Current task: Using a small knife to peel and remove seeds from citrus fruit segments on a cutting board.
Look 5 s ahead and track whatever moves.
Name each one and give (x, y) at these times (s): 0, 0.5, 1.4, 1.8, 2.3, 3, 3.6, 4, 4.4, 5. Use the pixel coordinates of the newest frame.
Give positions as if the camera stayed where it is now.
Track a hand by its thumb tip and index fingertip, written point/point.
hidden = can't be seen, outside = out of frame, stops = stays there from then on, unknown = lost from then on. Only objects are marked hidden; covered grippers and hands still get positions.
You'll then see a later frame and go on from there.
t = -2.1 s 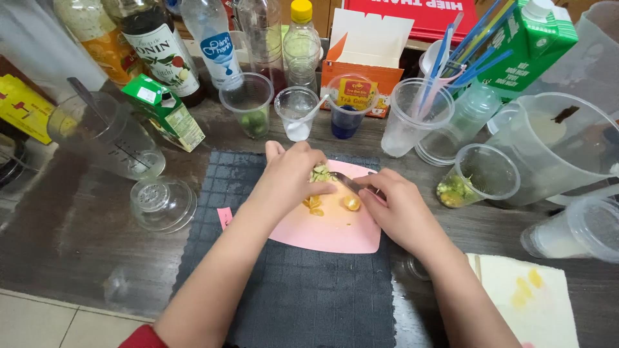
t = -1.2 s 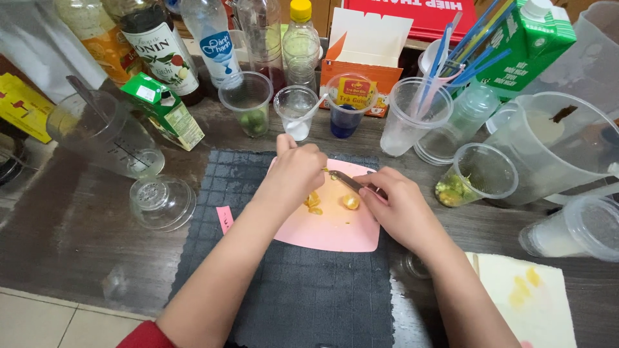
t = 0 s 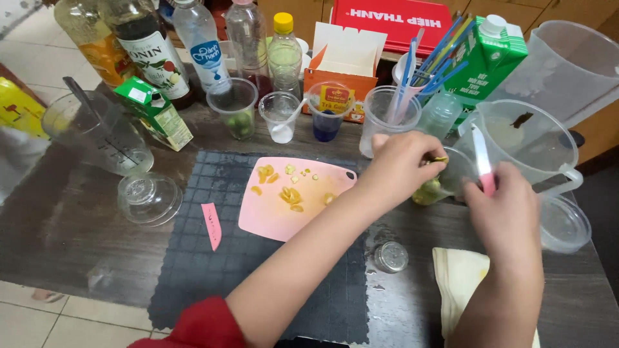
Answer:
small knife with pink handle: (486, 175) (470, 173) (474, 167) (361, 188) (342, 193) (341, 181) (343, 188) (340, 190) (341, 189) (416, 180)
green citrus peel piece: (435, 159) (430, 163) (422, 173) (422, 173) (422, 173) (422, 173) (422, 173) (422, 173) (422, 173) hidden
bunch of small green peel scraps: (297, 174) (297, 174) (297, 174) (296, 170) (306, 174) (305, 176) (308, 176) (309, 176) (310, 176) (374, 156)
left hand: (442, 163)/(441, 168) (430, 174)/(432, 185) (299, 181)/(288, 167) (293, 176)/(290, 171) (299, 174)/(303, 174) (290, 178)/(296, 168) (298, 179)/(296, 178) (305, 179)/(307, 171) (310, 180)/(311, 174) (367, 160)/(366, 157)
right hand: (473, 187)/(491, 199) (454, 190)/(475, 196) (460, 156)/(476, 176) (368, 194)/(358, 185) (351, 195)/(340, 185) (356, 189)/(344, 174) (348, 194)/(343, 182) (345, 192)/(339, 184) (343, 190)/(339, 182) (413, 180)/(410, 173)

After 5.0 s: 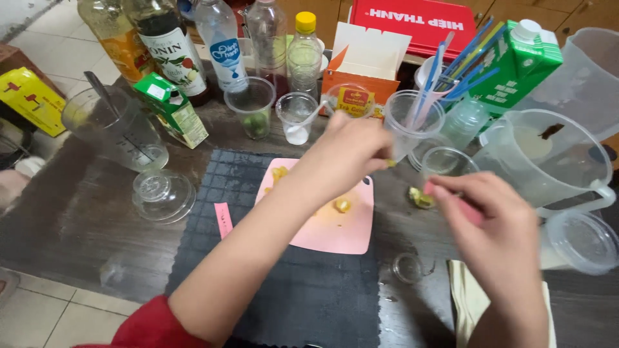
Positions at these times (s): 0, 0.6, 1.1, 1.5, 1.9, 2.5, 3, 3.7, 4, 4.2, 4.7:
small knife with pink handle: (435, 190) (525, 188) (525, 188) (526, 187) (468, 182) (363, 193) (388, 199) (580, 160) (599, 159) (582, 151) (375, 203)
bunch of small green peel scraps: (390, 162) (461, 156) (448, 172) (439, 185) (439, 185) (439, 185) (439, 185) (439, 185) (439, 185) (439, 185) hidden
left hand: (382, 166)/(382, 163) (442, 155)/(449, 154) (457, 160)/(463, 150) (436, 166)/(456, 178) (410, 161)/(410, 140) (319, 193)/(313, 189) (319, 176)/(314, 179) (451, 168)/(444, 157) (457, 164)/(453, 167) (459, 157)/(459, 143) (319, 147)/(328, 137)
right hand: (432, 190)/(429, 183) (526, 187)/(526, 184) (523, 187)/(528, 185) (527, 186)/(532, 185) (459, 179)/(465, 172) (369, 195)/(364, 185) (387, 199)/(385, 196) (603, 169)/(610, 171) outside/(617, 154) (606, 166)/(599, 142) (387, 216)/(366, 197)

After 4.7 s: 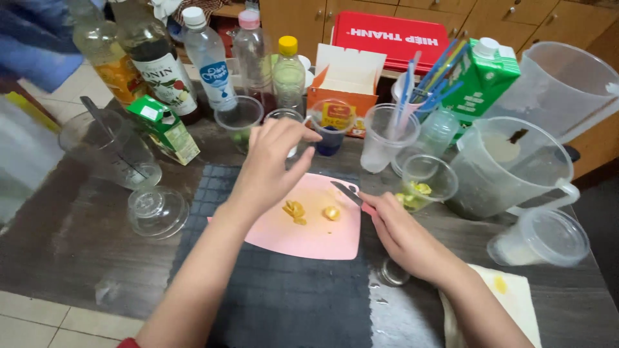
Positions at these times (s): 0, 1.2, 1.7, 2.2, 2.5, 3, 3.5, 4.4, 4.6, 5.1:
small knife with pink handle: (364, 204) (360, 199) (387, 208) (394, 225) (387, 222) (398, 222) (388, 209) (388, 215) (383, 215) (381, 216)
left hand: (311, 152)/(319, 143) (304, 162)/(312, 155) (306, 197)/(306, 203) (319, 209)/(326, 199) (315, 208)/(320, 205) (316, 207)/(318, 208) (324, 211)/(322, 207) (329, 225)/(332, 204) (333, 229)/(337, 203) (335, 229)/(340, 202)
right hand: (375, 215)/(356, 199) (370, 214)/(355, 197) (400, 217)/(387, 206) (399, 222)/(406, 235) (393, 218)/(401, 232) (406, 216)/(412, 233) (394, 207)/(396, 220) (389, 218)/(395, 216) (384, 220)/(391, 219) (385, 217)/(389, 219)

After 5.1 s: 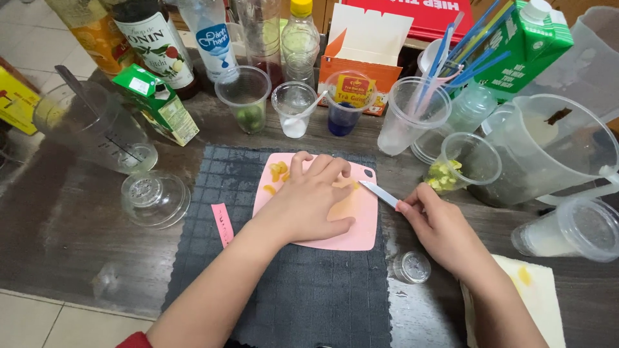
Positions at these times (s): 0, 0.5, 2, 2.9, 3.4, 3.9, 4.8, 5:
small knife with pink handle: (398, 205) (391, 208) (522, 192) (501, 181) (504, 178) (549, 129) (383, 168) (393, 172)
small peeled citrus fruit: hidden hidden (311, 189) (311, 189) (311, 189) (311, 189) (340, 160) (343, 160)
left hand: (350, 223)/(353, 192) (350, 228)/(355, 194) (241, 148)/(269, 124) (279, 145)/(282, 129) (287, 142)/(291, 133) (290, 135)/(296, 128) (279, 174)/(295, 157) (283, 214)/(304, 193)
right hand: (403, 207)/(406, 208) (394, 211)/(399, 212) (539, 209)/(534, 203) (541, 192)/(509, 178) (534, 182)/(525, 167) (604, 124)/(600, 115) (413, 175)/(413, 162) (422, 173)/(422, 166)

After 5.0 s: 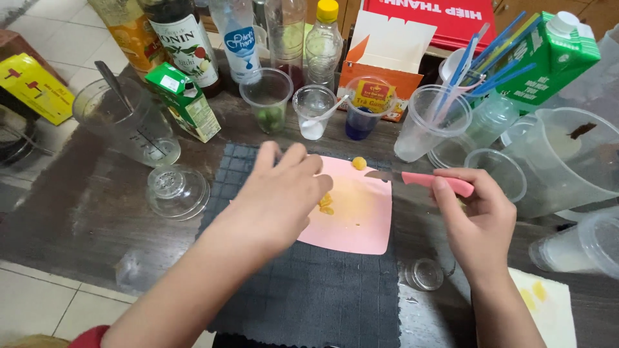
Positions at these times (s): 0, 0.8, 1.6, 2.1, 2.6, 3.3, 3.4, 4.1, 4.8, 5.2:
small knife with pink handle: (406, 178) (399, 164) (387, 185) (368, 200) (398, 195) (394, 194) (397, 192) stops
small peeled citrus fruit: (359, 163) (366, 194) stops
orange citrus segment: hidden hidden (298, 169) (295, 172) (323, 151) (340, 159) (312, 147) (309, 166) (306, 172) (305, 176)
left hand: (295, 213)/(317, 193) (310, 219)/(320, 179) (285, 153)/(287, 151) (305, 178)/(298, 179) (320, 154)/(321, 157) (338, 158)/(341, 159) (312, 142)/(317, 150) (304, 171)/(300, 169) (315, 194)/(316, 192) (322, 186)/(320, 183)
right hand: (435, 181)/(437, 173) (428, 179)/(421, 169) (413, 196)/(408, 183) (386, 222)/(369, 198) (396, 204)/(396, 197) (395, 202)/(388, 192) (399, 198)/(392, 190) (401, 199)/(392, 192) (401, 199)/(395, 195) (400, 199)/(400, 192)

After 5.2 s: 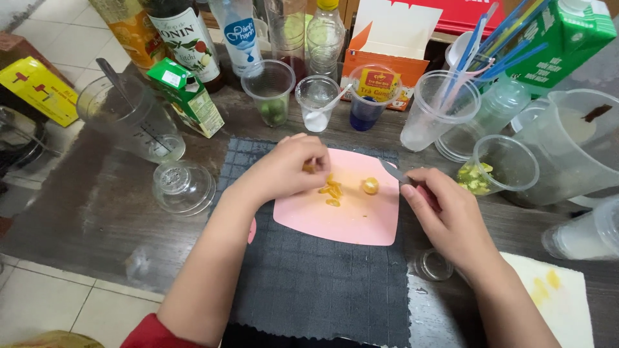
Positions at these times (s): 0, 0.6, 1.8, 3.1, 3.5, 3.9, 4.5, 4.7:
small knife with pink handle: (407, 182) (411, 203) (399, 202) (405, 202) stops
orange citrus segment: (309, 168) (363, 167) (381, 175) (384, 176) stops
left hand: (327, 178)/(325, 176) (359, 166)/(366, 167) (374, 174)/(374, 178) (379, 175)/(378, 175) stops
right hand: (407, 189)/(407, 182) (395, 208)/(394, 176) (396, 205)/(386, 173) (402, 205)/(392, 178) stops

